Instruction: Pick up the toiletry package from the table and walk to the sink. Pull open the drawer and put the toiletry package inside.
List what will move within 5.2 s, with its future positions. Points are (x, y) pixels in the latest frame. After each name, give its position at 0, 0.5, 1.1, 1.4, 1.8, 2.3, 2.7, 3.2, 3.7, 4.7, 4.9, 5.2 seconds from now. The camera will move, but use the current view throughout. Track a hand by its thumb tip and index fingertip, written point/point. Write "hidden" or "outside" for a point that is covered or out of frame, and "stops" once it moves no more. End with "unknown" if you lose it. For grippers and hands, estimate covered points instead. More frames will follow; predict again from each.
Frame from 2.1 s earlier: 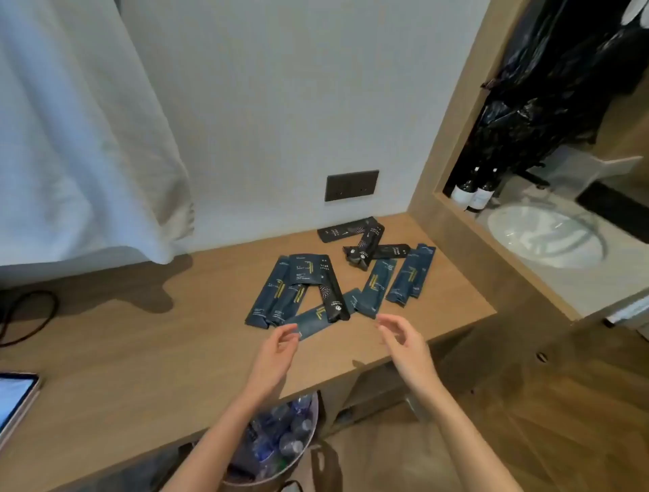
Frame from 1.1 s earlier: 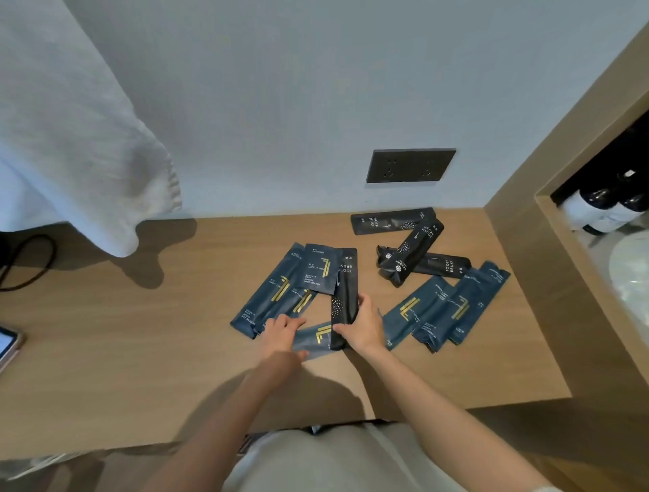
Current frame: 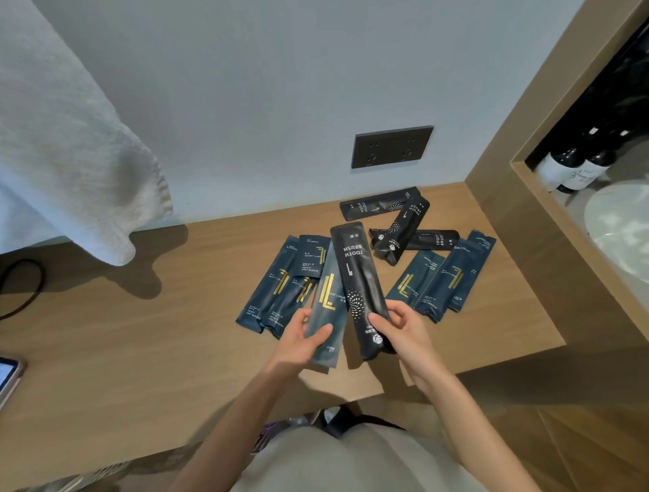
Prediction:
black toothbrush packet: (361, 290) (352, 284) (359, 267) (360, 264) (356, 274) (379, 332) (599, 438) outside outside outside outside outside
flat teal toiletry packet: (329, 299) (328, 280) (335, 260) (337, 259) (332, 264) (350, 313) (548, 396) outside outside outside outside outside
blue toiletry packet: (450, 280) (450, 280) (449, 281) (450, 281) (466, 286) (515, 375) outside outside outside outside outside outside
blue toiletry packet: (473, 269) (473, 269) (475, 259) (475, 258) (492, 262) (566, 336) outside outside outside outside outside outside
left hand: (332, 326)/(326, 316) (350, 312)/(335, 299) (351, 291)/(337, 277) (352, 288)/(337, 276) (347, 296)/(329, 279) (361, 361)/(346, 330) (561, 464)/(531, 416) outside outside outside outside outside
right hand: (367, 317)/(370, 306) (363, 313)/(371, 301) (434, 289)/(471, 279) (437, 290)/(470, 270) (458, 298)/(483, 277) (496, 402)/(553, 365) outside outside outside outside outside outside

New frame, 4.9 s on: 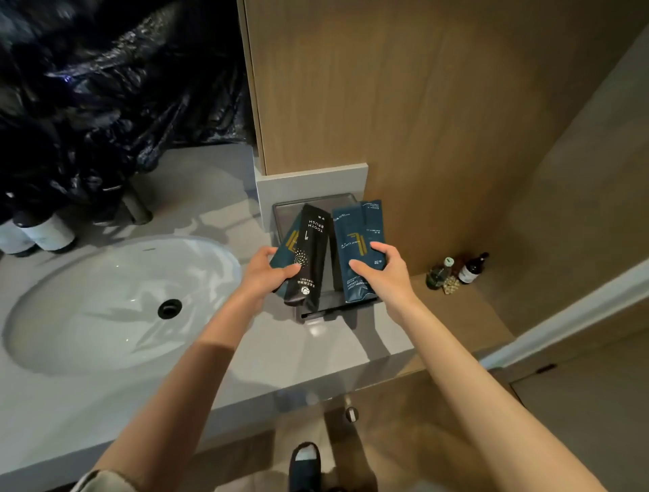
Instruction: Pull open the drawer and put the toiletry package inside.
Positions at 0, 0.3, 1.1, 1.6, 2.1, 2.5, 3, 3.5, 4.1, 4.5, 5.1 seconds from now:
black toothbrush packet: (309, 256) (316, 239) (320, 244) stops
flat teal toiletry packet: (289, 246) (299, 227) (299, 234) stops
blue toiletry packet: (354, 253) (343, 236) (337, 234) (337, 234) (337, 234) (337, 234) (337, 234) (337, 234) (337, 234) (338, 241) (320, 241)
blue toiletry packet: (374, 238) (369, 224) (364, 223) stops
dark gray box drawer: (333, 306) (333, 306) (333, 306) (333, 306) (349, 316) (358, 337) (371, 357) stops
left hand: (300, 265)/(285, 253) (305, 248)/(294, 235) (317, 288)/(324, 282) (336, 306)/(341, 308) (341, 318)/(332, 328) (355, 368)/(364, 388) (371, 413)/(374, 437) (297, 339)/(283, 327) (300, 250)/(296, 236) (353, 265)/(318, 242) (320, 273)/(296, 254)
right hand: (349, 261)/(368, 243) (338, 242)/(358, 230) (360, 277)/(346, 262) (369, 283)/(350, 277) (369, 284)/(351, 278) (372, 278)/(350, 276) (373, 278)/(350, 277) (354, 263)/(341, 251) (340, 252)/(327, 242) (365, 239)/(367, 218) (357, 237)/(370, 218)

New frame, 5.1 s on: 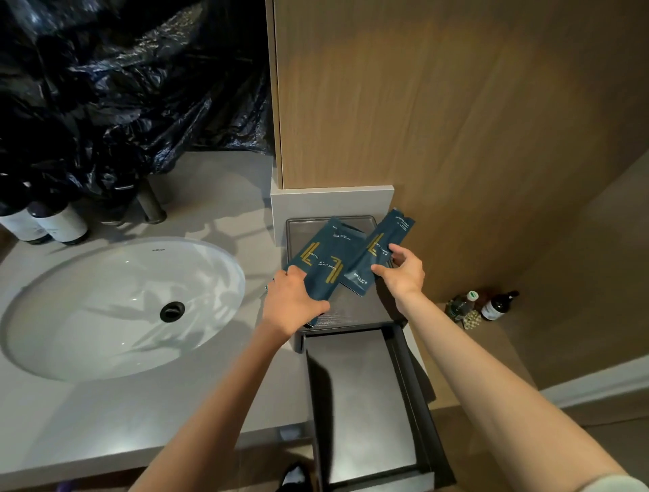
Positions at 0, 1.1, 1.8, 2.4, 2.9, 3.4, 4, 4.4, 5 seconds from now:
blue toiletry packet: (331, 269) (351, 361) (355, 390) (284, 449) (250, 487) (267, 440) (300, 434) (340, 425) (378, 418)
blue toiletry packet: (377, 252) (402, 331) (384, 378) (376, 447) (347, 398) (332, 394) (335, 403) (330, 403) (324, 403)
left hand: (326, 304)/(303, 279) (286, 378)/(306, 334) (309, 393)/(305, 317) (290, 443)/(279, 406) (257, 462)/(263, 439) (272, 424)/(276, 394) (304, 417)/(308, 389) (337, 412)/(337, 384) (328, 424)/(310, 372)
right hand: (372, 266)/(390, 247) (418, 333)/(398, 333) (397, 394)/(387, 388) (388, 454)/(375, 443) (360, 398)/(354, 388) (341, 401)/(340, 351) (344, 413)/(330, 387) (354, 418)/(352, 398) (392, 410)/(386, 383)

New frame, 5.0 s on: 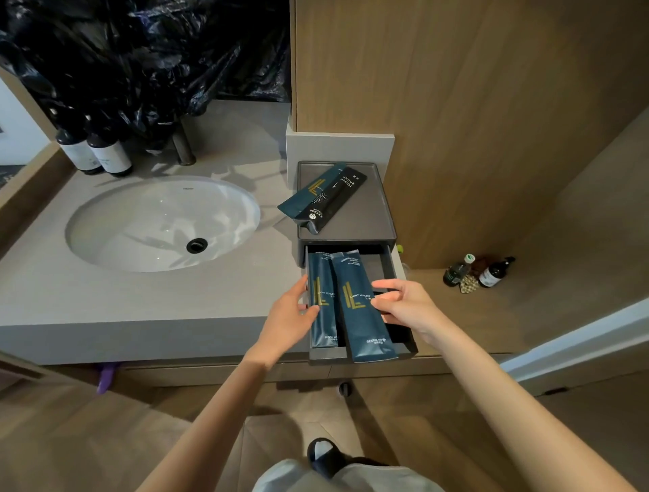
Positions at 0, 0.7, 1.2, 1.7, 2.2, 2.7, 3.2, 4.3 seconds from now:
black toothbrush packet: (336, 199) (336, 199) (336, 199) (336, 199) (340, 192) (346, 197) (362, 196) (363, 245)
flat teal toiletry packet: (312, 191) (312, 191) (312, 191) (312, 191) (314, 190) (318, 198) (307, 193) (337, 271)
blue toiletry packet: (361, 305) (343, 298) (340, 299) (339, 307) stops
left hand: (320, 304)/(308, 268) (315, 308)/(308, 274) (315, 307)/(307, 276) (285, 213)/(274, 199) (293, 210)/(290, 206) (307, 213)/(293, 216) (296, 213)/(291, 210) (318, 225)/(316, 223)
right hand: (372, 299)/(370, 283) (350, 300)/(350, 270) (336, 327)/(334, 278) (332, 229)/(325, 216) (321, 215)/(315, 207) (335, 206)/(339, 193) (348, 216)/(356, 183) (350, 272)/(352, 257)

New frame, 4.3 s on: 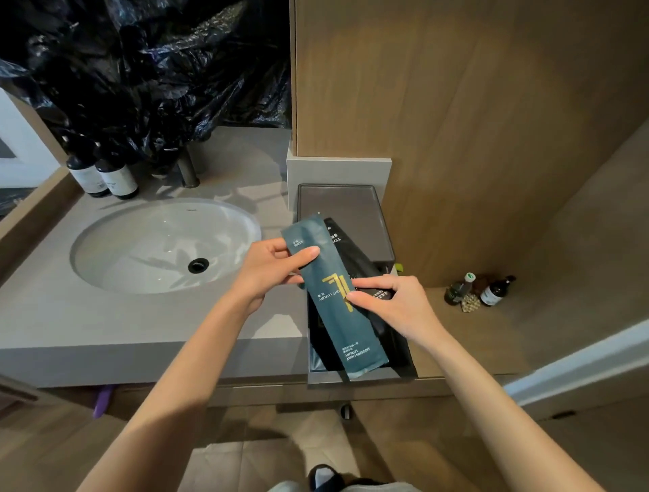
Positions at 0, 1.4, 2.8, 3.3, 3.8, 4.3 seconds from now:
black toothbrush packet: (360, 269) (412, 267) (362, 232) stops
flat teal toiletry packet: (335, 295) (310, 341) (356, 321) stops
left hand: (316, 250)/(315, 247) (300, 335)/(299, 339) (345, 354)/(357, 299) (353, 342)/(347, 289) (355, 349)/(343, 286) (344, 317)/(338, 280)
right hand: (348, 295)/(350, 281) (414, 283)/(418, 264) (367, 242)/(369, 227) (369, 263)/(363, 252) (359, 356)/(360, 290) (363, 329)/(348, 293)

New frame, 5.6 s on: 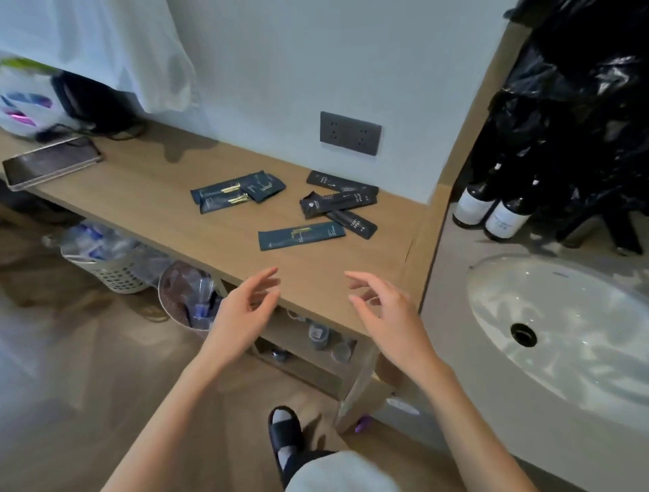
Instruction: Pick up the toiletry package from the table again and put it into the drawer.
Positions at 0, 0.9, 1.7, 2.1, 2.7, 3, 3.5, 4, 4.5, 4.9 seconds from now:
flat teal toiletry packet: (301, 235) (301, 244) (294, 262) (286, 262) (331, 303) outside outside outside outside outside
pair of blue toiletry packets: (227, 193) (215, 167) (213, 178) (200, 150) (235, 195) (288, 356) outside outside outside outside
left hand: (279, 291)/(279, 263) (229, 197)/(224, 179) (229, 205)/(228, 188) (223, 179)/(222, 171) (276, 236)/(290, 222) (338, 383)/(355, 354) outside outside outside outside
right hand: (351, 296)/(345, 271) (269, 240)/(279, 227) (271, 250)/(285, 238) (274, 243)/(282, 235) (313, 271)/(323, 265) (397, 482)/(416, 475) outside outside outside outside

